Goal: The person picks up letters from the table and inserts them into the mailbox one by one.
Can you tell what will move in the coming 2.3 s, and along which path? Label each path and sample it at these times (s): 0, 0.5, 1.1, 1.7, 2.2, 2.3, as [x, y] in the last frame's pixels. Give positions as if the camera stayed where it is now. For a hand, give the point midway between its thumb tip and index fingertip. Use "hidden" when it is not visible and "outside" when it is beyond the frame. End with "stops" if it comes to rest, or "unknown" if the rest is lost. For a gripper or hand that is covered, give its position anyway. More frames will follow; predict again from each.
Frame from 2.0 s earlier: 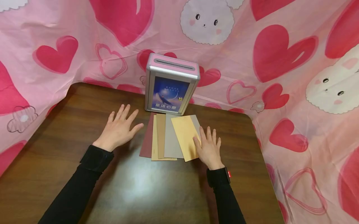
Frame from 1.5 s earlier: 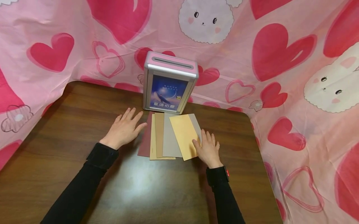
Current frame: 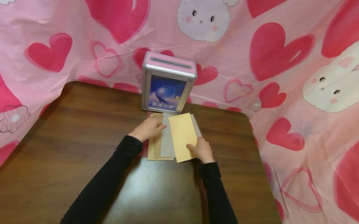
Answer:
yellow envelope: [183, 136] [182, 134] [175, 133] [174, 114] [180, 79] [182, 69]
left hand: [162, 122] [164, 117] [159, 110] [159, 94] [162, 60] [163, 48]
right hand: [189, 145] [185, 143] [178, 142] [176, 125] [180, 92] [181, 83]

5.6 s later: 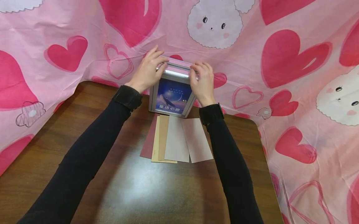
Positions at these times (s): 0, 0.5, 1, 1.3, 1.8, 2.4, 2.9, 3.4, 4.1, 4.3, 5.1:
grey envelope: [197, 139] [197, 139] [197, 139] [197, 139] [197, 139] [194, 138] [193, 141] [194, 141] [193, 142] [193, 141] [191, 130]
left hand: [165, 62] [159, 78] [156, 105] [150, 118] [153, 133] [165, 141] [178, 127] [179, 122] [181, 122] [182, 122] [180, 106]
right hand: [189, 67] [194, 91] [193, 123] [193, 134] [199, 144] [200, 149] [200, 152] [199, 153] [198, 154] [198, 154] [195, 144]

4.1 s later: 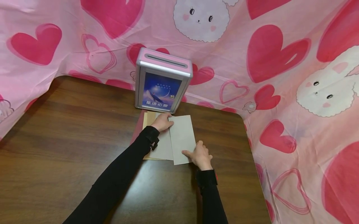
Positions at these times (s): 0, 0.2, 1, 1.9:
grey envelope: [183, 139] [183, 138] [181, 127] [172, 74]
left hand: [170, 119] [170, 119] [168, 102] [156, 58]
right hand: [187, 150] [188, 150] [184, 141] [181, 91]

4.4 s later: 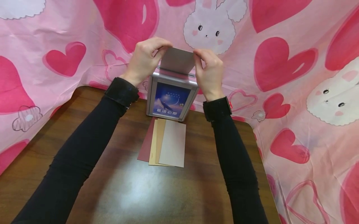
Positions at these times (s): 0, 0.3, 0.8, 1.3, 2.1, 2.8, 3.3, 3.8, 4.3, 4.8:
grey envelope: [173, 142] [173, 142] [173, 142] [173, 142] [173, 142] [173, 142] [173, 143] [173, 141] [174, 141] [177, 133]
left hand: [168, 45] [165, 53] [164, 66] [162, 74] [162, 116] [165, 125] [167, 123] [166, 122] [168, 120] [167, 111]
right hand: [191, 49] [187, 57] [182, 70] [183, 79] [181, 133] [177, 156] [179, 157] [175, 153] [180, 155] [181, 151]

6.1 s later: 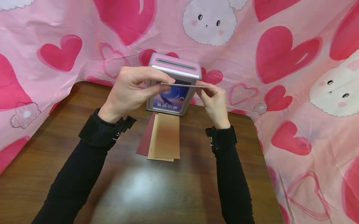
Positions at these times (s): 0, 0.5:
grey envelope: [184, 86] [189, 74]
right hand: [194, 86] [194, 69]

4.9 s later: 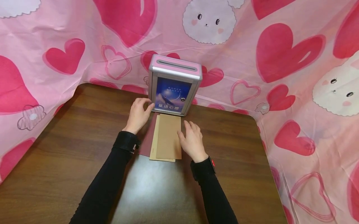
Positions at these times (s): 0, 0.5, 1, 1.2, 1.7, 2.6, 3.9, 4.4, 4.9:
brown kraft envelope: [169, 136] [169, 136] [170, 136] [171, 136] [171, 136] [174, 127] [181, 107] [180, 62] [182, 52]
left hand: [149, 103] [156, 116] [159, 118] [160, 117] [160, 115] [162, 100] [149, 127] [157, 57] [160, 37]
right hand: [179, 126] [177, 143] [173, 149] [171, 151] [171, 150] [176, 148] [191, 96] [187, 64] [184, 61]

